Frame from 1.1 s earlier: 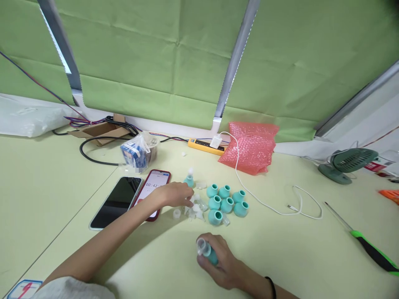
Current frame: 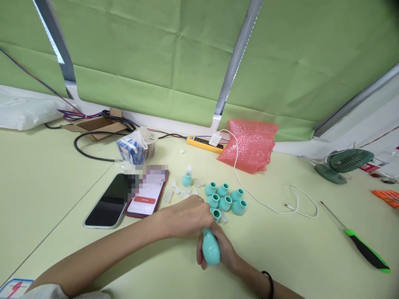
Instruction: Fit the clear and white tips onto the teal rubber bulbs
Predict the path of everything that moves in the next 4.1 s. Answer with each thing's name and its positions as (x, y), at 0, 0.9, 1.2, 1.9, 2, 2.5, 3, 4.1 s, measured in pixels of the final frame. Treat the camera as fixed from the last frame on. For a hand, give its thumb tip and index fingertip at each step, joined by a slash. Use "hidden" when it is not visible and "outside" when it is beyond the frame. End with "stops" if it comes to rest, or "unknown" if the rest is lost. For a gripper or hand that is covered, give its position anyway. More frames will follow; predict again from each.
left hand: (201, 218)/(196, 229) (200, 221)/(200, 230) (199, 218)/(203, 221) (186, 185)/(184, 192) (190, 188)/(188, 194) (223, 234)/(206, 232) (215, 224)/(199, 230) (204, 185)/(203, 185)
right hand: (210, 220)/(195, 235) (208, 222)/(201, 232) (209, 223)/(200, 226) (203, 229)/(198, 239) (201, 236)/(199, 244) (202, 235)/(199, 253) (203, 240)/(202, 246) (198, 260)/(198, 257)

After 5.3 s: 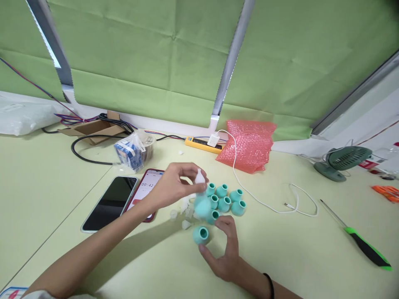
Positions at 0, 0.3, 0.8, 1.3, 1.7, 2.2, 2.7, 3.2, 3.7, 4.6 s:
teal rubber bulb: (202, 207) (216, 245) (214, 246) (213, 248) (215, 243) (214, 236) (217, 237) (216, 242) (214, 244) (216, 250)
white cone tip: (199, 177) (213, 202) (215, 205) (192, 196) hidden hidden hidden hidden hidden hidden
clear plastic connector: (201, 190) (214, 220) (215, 222) (214, 223) (208, 226) (205, 228) hidden hidden hidden hidden
left hand: (207, 186)/(207, 181) (222, 217)/(225, 212) (218, 208)/(219, 215) (193, 201)/(196, 195) (213, 207)/(212, 213) (206, 225)/(200, 229) (199, 228)/(197, 241) (199, 227)/(200, 233) (202, 240)/(196, 246) (195, 233)/(199, 240)
right hand: (207, 243)/(215, 226) (209, 258)/(218, 253) (204, 256)/(210, 246) (209, 251)/(208, 252) (208, 253)/(202, 252) (210, 246)/(202, 248) (210, 244)/(201, 246) (208, 245)/(198, 245) (206, 255)/(199, 249) (204, 257)/(201, 258)

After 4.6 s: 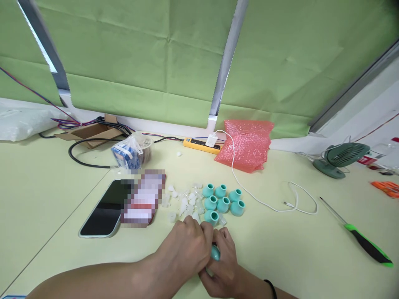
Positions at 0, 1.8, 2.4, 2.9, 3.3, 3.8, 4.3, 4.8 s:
teal rubber bulb: (214, 252) (219, 247) (214, 248) (219, 245) (215, 256) (216, 271) (209, 263) (211, 255)
clear plastic connector: hidden (206, 223) (202, 225) (202, 235) (203, 245) (204, 260) hidden hidden
left hand: (192, 235)/(197, 242) (189, 201)/(199, 199) (189, 195)/(191, 196) (221, 229)/(203, 231) (221, 241)/(197, 243) (230, 260)/(197, 250) (204, 195)/(190, 196) (196, 198)/(201, 191)
right hand: (202, 260)/(199, 260) (215, 246)/(204, 239) (210, 248)/(200, 241) (214, 252)/(203, 248) (215, 268)/(202, 266) (217, 279)/(209, 289) (206, 279)/(201, 280) (214, 269)/(207, 276)

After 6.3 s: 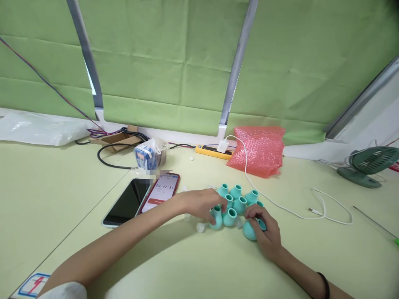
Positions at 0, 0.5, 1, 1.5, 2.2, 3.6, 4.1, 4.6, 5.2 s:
teal rubber bulb: (216, 218) (219, 222) (218, 220) (221, 209) stops
teal rubber bulb: (253, 229) (254, 221) stops
teal rubber bulb: (229, 218) (229, 218) (229, 218) (236, 212) stops
small clear plastic tube: hidden hidden hidden hidden hidden (211, 223) (211, 226) (214, 229) (215, 236)
left hand: (214, 225)/(224, 217) (214, 232)/(224, 220) (199, 225)/(209, 212) (200, 220)/(206, 219) (202, 218)/(205, 217) (202, 230)/(207, 231) (207, 244)/(213, 242) (205, 241)/(213, 238) (209, 234)/(212, 230)
right hand: (252, 217)/(251, 219) (248, 217)/(248, 220) (220, 245)/(210, 238) (221, 228)/(214, 224) (222, 231)/(205, 219) (219, 230)/(216, 228) (217, 232)/(213, 223) (218, 234)/(213, 226) (215, 241)/(215, 237)

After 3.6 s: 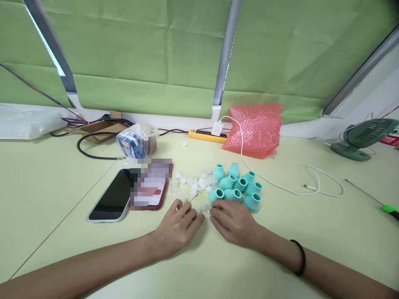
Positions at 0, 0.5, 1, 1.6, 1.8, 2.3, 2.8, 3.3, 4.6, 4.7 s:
small clear plastic tube: (205, 209) (206, 212) (209, 215) (210, 222) stops
left hand: (196, 218)/(201, 218) (201, 233)/(208, 229) (199, 229)/(207, 226) (203, 222)/(206, 217) (204, 223)/(206, 219) (203, 223)/(206, 220) (203, 222)/(204, 221) (204, 224)/(206, 224) stops
right hand: (214, 216)/(211, 214) (212, 218)/(207, 210) (213, 220)/(208, 212) (210, 227)/(211, 223) (210, 227)/(207, 220) (210, 227)/(207, 223) (210, 227)/(205, 221) (210, 226)/(209, 224) stops

